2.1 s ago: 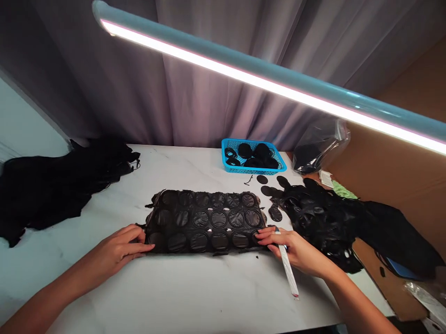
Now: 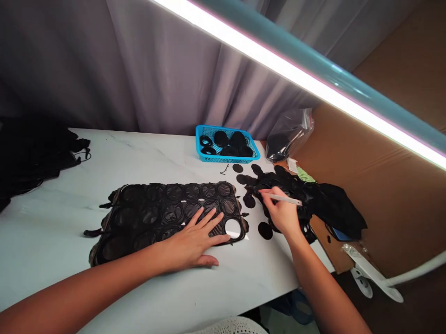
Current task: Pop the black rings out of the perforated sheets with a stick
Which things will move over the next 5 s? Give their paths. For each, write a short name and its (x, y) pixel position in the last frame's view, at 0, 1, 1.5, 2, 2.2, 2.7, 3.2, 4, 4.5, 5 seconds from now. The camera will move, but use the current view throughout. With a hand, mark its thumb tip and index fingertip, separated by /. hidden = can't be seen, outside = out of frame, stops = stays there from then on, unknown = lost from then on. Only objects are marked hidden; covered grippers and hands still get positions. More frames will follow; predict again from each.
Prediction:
white stick tool: (282, 198) (238, 224) (246, 183) (239, 184) (238, 187) (242, 182) (239, 184) (264, 179) (279, 176) (239, 191)
left hand: (219, 262)/(231, 234) (217, 239)/(226, 216) (219, 226)/(221, 202) (217, 223)/(222, 201) (217, 223)/(222, 201) (216, 222)/(222, 202) (218, 214)/(219, 194) stops
right hand: (261, 193)/(259, 197) (229, 211)/(228, 217) (233, 184)/(235, 190) (224, 191)/(229, 194) (223, 192)/(227, 197) (228, 185)/(232, 190) (224, 190)/(227, 193) (242, 178)/(241, 183) (262, 173)/(266, 179) (224, 191)/(228, 196)

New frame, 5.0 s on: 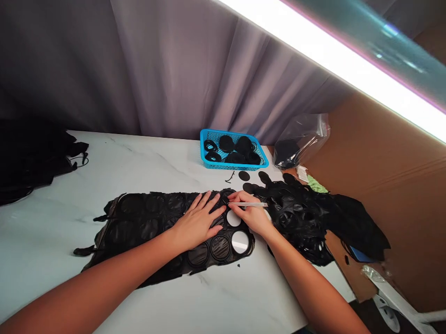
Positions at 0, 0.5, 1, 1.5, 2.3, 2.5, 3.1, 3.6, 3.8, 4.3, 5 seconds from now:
white stick tool: (248, 204) (247, 205) (273, 191) (291, 190) (231, 196) (226, 207) (256, 177) (252, 207) (239, 216) (234, 218) (270, 199)
black round cutout: (227, 197) (228, 196) (256, 189) hidden hidden hidden hidden hidden hidden hidden hidden
black round cutout: hidden hidden hidden hidden (209, 202) (209, 203) (242, 178) hidden hidden hidden hidden
black round cutout: hidden hidden hidden hidden (212, 226) (212, 226) (212, 226) (212, 226) (212, 226) (209, 225) (248, 196)
right hand: (231, 203)/(236, 209) (232, 203)/(234, 208) (264, 187)/(263, 190) (273, 183)/(274, 189) (215, 205)/(218, 209) (212, 210)/(213, 215) (251, 177)/(249, 180) (230, 208)/(235, 215) (221, 221)/(227, 228) (216, 225)/(223, 232) (250, 197)/(253, 203)

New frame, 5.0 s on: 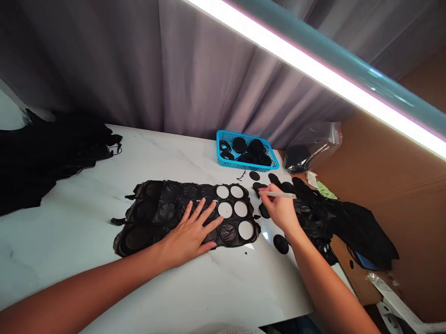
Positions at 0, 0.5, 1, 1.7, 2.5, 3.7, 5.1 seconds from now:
white stick tool: (278, 194) (249, 231) (249, 233) (282, 205) (229, 238) (225, 208) (236, 188)
black round cutout: (228, 233) (228, 233) (226, 233) (256, 200) hidden hidden hidden
black round cutout: (207, 210) (207, 210) (207, 210) (207, 210) (207, 210) (205, 214) (223, 183)
left hand: (214, 244)/(224, 222) (210, 266)/(227, 243) (211, 265)/(227, 245) (209, 268)/(226, 243) (191, 278)/(209, 251) (197, 255)/(206, 226) (199, 249)/(205, 219)
right hand: (260, 191)/(262, 197) (232, 236)/(241, 244) (232, 236)/(240, 244) (260, 201)/(259, 205) (211, 243)/(219, 250) (209, 215)/(215, 220) (226, 185)/(224, 188)

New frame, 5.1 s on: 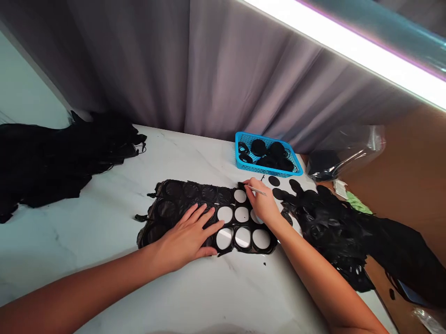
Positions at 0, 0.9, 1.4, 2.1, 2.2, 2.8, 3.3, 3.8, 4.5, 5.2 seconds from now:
white stick tool: (256, 191) (232, 204) (312, 196) (225, 188) (223, 190) (213, 213) (235, 197) (224, 213) (256, 193) (224, 245)
black round cutout: (224, 195) (222, 195) (295, 196) hidden hidden hidden hidden hidden hidden hidden
black round cutout: (204, 216) (204, 216) (204, 216) (204, 216) (204, 216) (204, 216) (204, 216) (202, 218) (236, 186) hidden
left hand: (217, 250)/(224, 221) (216, 226)/(223, 205) (216, 226)/(222, 206) (203, 227)/(206, 204) (203, 227)/(205, 205) (202, 227)/(205, 205) (200, 239)/(204, 215) (195, 251)/(204, 227) (193, 256)/(202, 230) (187, 286)/(201, 257)
right hand: (245, 187)/(244, 190) (225, 201)/(225, 206) (297, 194)/(296, 198) (209, 196)/(212, 201) (208, 197)/(211, 200) (210, 199)/(207, 202) (222, 200)/(220, 204) (207, 220)/(213, 225) (241, 190)/(240, 195) (204, 251)/(211, 260)

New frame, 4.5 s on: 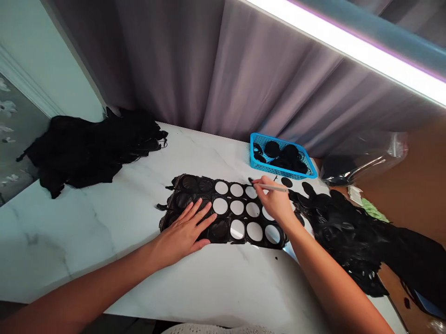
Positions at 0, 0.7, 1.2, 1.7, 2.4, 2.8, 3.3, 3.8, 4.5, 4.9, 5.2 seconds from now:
white stick tool: (271, 188) (240, 233) (262, 203) (222, 227) (215, 260) (237, 191) (217, 203) (215, 213) (217, 180) (216, 180) (210, 201)
black round cutout: (219, 229) (218, 232) (251, 194) hidden hidden hidden hidden hidden hidden hidden hidden
black round cutout: hidden hidden hidden (199, 235) (194, 235) (218, 187) hidden hidden hidden hidden hidden
left hand: (210, 242)/(218, 219) (204, 267)/(217, 243) (204, 266)/(218, 243) (189, 271)/(198, 243) (188, 270)/(198, 243) (191, 260)/(198, 237) (193, 240)/(200, 217) (193, 241)/(199, 218) (198, 215)/(201, 196) stops
right hand: (256, 185)/(255, 190) (221, 237)/(228, 246) (252, 203)/(248, 204) (203, 233)/(203, 238) (200, 244)/(199, 248) (224, 190)/(222, 192) (203, 210)/(208, 215) (212, 201)/(209, 204) (205, 189)/(209, 192) (205, 190)/(208, 192) (209, 188)/(206, 191)

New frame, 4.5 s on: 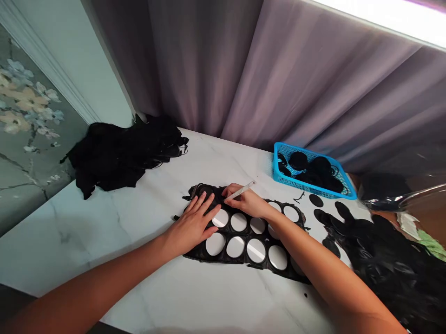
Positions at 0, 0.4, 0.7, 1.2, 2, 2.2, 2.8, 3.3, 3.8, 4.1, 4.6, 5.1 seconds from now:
white stick tool: (240, 192) (238, 192) (230, 213) (224, 181) (218, 191) (218, 191) (218, 200) (217, 210) (215, 212) (207, 243) (222, 225) (213, 243)
black round cutout: (207, 193) (207, 193) (207, 193) (207, 193) (207, 193) (202, 195) (223, 171) hidden hidden hidden hidden hidden
left hand: (217, 227)/(221, 207) (217, 228)/(221, 208) (216, 227)/(221, 209) (207, 228)/(208, 207) unknown
right hand: (226, 201)/(230, 204) (225, 201)/(229, 204) (229, 199)/(226, 202) (217, 184)/(217, 188) (206, 200)/(209, 203) (206, 199)/(208, 202) (231, 176)/(227, 178) (206, 212)/(204, 216) (201, 221)/(205, 225) (202, 224)/(199, 225) (212, 220)/(208, 225) (196, 253)/(202, 260)

